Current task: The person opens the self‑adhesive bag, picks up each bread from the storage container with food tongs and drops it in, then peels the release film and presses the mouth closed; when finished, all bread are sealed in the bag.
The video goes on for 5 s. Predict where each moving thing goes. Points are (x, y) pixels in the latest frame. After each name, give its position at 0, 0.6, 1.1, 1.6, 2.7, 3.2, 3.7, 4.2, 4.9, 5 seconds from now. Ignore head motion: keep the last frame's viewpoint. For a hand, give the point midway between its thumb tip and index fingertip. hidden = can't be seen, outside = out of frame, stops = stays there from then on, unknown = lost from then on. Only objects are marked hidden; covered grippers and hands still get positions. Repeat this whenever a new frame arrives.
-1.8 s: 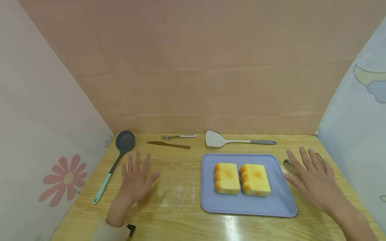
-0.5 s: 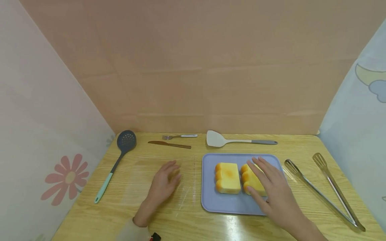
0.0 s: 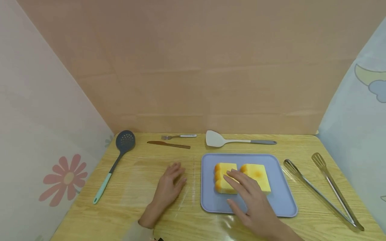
left hand: (187, 176) (187, 176) (186, 177) (185, 176) (181, 171) (178, 170) stops
right hand: (230, 190) (208, 196) (195, 199) (192, 206) (190, 199) (190, 200) (191, 196) (194, 190) (215, 175) (218, 175)

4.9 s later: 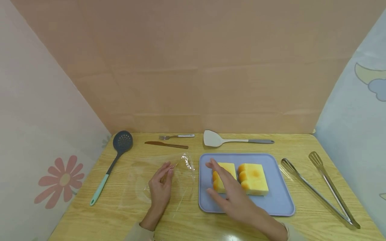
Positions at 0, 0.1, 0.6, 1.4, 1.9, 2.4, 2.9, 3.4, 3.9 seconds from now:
right hand: (212, 176) (216, 175) (239, 172) (297, 170) (325, 170) (331, 177) (331, 186) (327, 187) (329, 188)

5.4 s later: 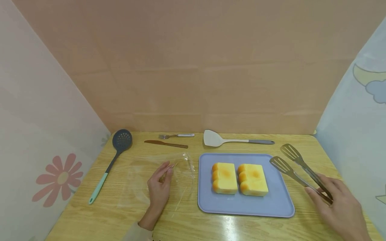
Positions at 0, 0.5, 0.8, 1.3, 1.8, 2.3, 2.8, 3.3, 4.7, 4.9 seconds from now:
metal food tongs: (318, 186) (305, 186) (297, 184) (286, 184) (279, 182) (272, 181) (270, 181) (263, 179) (227, 177) (226, 177)
thick yellow bread slice: (225, 178) (225, 178) (225, 178) (225, 178) (225, 178) (225, 178) (224, 178) (217, 173) (188, 171) (187, 171)
right hand: (319, 184) (303, 183) (293, 184) (280, 185) (274, 184) (264, 183) (264, 184) (258, 181) (223, 180) (221, 179)

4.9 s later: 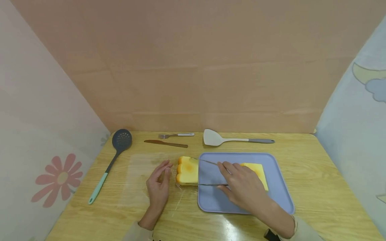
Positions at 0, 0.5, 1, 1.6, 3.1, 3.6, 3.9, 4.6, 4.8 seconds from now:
metal food tongs: (227, 176) (223, 178) (224, 177) (221, 177) (218, 181) (217, 181) (217, 181) (213, 182) (211, 181)
thick yellow bread slice: (188, 171) (183, 175) (182, 174) (179, 172) (176, 176) (174, 177) (175, 176) (172, 178) (170, 178)
left hand: (172, 169) (177, 170) (177, 170) (178, 169) (180, 170) stops
right hand: (221, 179) (218, 181) (219, 180) (216, 180) (215, 183) (213, 184) (213, 184) (208, 186) (207, 184)

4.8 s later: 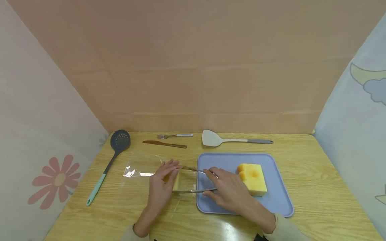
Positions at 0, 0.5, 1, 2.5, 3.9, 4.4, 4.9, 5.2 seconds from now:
metal food tongs: (210, 182) (206, 183) (206, 183) (203, 183) (199, 183) stops
thick yellow bread slice: (169, 179) (165, 179) (165, 179) (164, 177) (158, 177) stops
right hand: (206, 185) (202, 187) (203, 187) (200, 188) (194, 187) (196, 189) (194, 185) (194, 189)

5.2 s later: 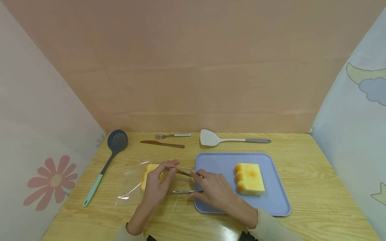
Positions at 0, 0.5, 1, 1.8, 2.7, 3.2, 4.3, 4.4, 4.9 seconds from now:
metal food tongs: (197, 184) (198, 183) (209, 180) (233, 175) (269, 174) (284, 175) (271, 176) (268, 174) (255, 177)
thick yellow bread slice: (250, 179) (250, 179) (250, 179) (250, 179) (250, 179) (250, 179) (231, 171) (229, 168) (217, 168)
right hand: (192, 189) (195, 187) (205, 183) (227, 178) (267, 177) (283, 177) (268, 177) (265, 176) (251, 178)

